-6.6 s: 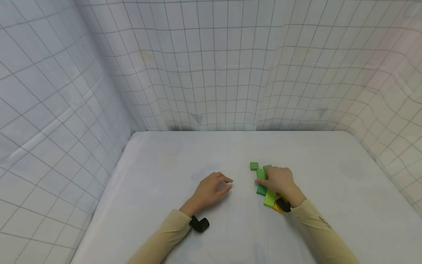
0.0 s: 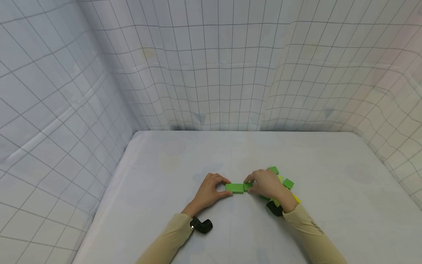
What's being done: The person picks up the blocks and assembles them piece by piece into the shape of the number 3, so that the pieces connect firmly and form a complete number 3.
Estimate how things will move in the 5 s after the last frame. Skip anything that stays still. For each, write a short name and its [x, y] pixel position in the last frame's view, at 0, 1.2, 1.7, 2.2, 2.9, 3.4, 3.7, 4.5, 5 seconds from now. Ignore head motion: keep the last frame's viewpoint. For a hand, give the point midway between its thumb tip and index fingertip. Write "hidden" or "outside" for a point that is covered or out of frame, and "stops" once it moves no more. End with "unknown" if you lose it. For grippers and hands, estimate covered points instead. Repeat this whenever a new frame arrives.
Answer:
right hand: [240, 187] [239, 188] [239, 189] [237, 189] [237, 189] [243, 182] [254, 185] [255, 192] [255, 193]

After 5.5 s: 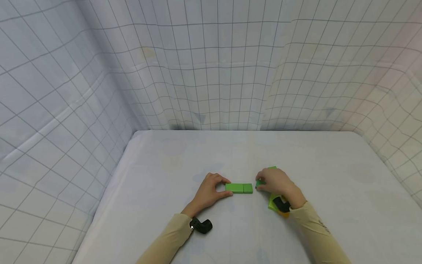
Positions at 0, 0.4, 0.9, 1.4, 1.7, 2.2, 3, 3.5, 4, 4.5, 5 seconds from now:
dark green square block: [260, 184] [260, 184] [254, 180] [252, 179] stops
green square block: [273, 168] [273, 168] [273, 168] [273, 168] [273, 168] [273, 168] [273, 168] [273, 168] [272, 170] [270, 170] [267, 175]
right hand: [250, 185] [253, 185] [248, 181] [249, 180] [248, 179] [247, 180] [248, 179] [258, 173] [267, 172] [266, 173] [261, 175]

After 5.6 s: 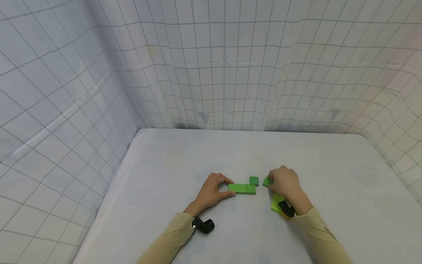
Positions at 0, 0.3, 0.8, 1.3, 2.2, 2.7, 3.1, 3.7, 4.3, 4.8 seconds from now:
green square block: [268, 181] [267, 185] [266, 194] [261, 201] [257, 199] stops
right hand: [263, 182] [262, 186] [261, 196] [256, 202] [252, 200] [252, 200] [252, 200] [254, 199] [271, 205] [269, 208]

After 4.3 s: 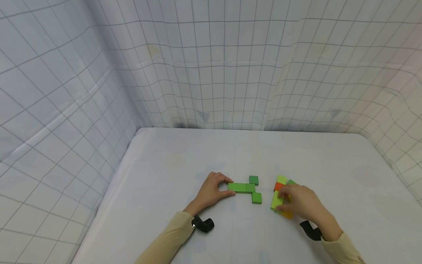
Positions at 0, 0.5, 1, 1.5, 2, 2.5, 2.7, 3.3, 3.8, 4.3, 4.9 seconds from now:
orange-yellow square block: [287, 213] [285, 209] [286, 210] [288, 211] [290, 213] [280, 216] [275, 219] [269, 219] [261, 215] stops
right hand: [271, 204] [269, 208] [268, 205] [271, 207] [278, 216] [270, 219] [265, 222] [262, 224] [255, 220] stops

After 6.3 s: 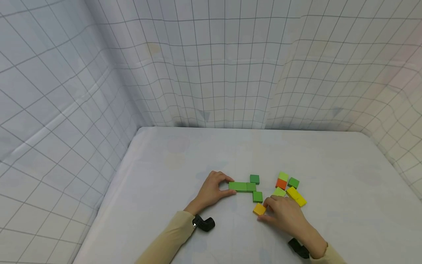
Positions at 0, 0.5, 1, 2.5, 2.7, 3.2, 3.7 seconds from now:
long lime green block: [279, 193] [279, 193] [279, 193] [276, 200] [277, 203] [280, 213] [280, 224]
right hand: [254, 214] [254, 214] [255, 213] [270, 202] [272, 205] [274, 215] [275, 224]

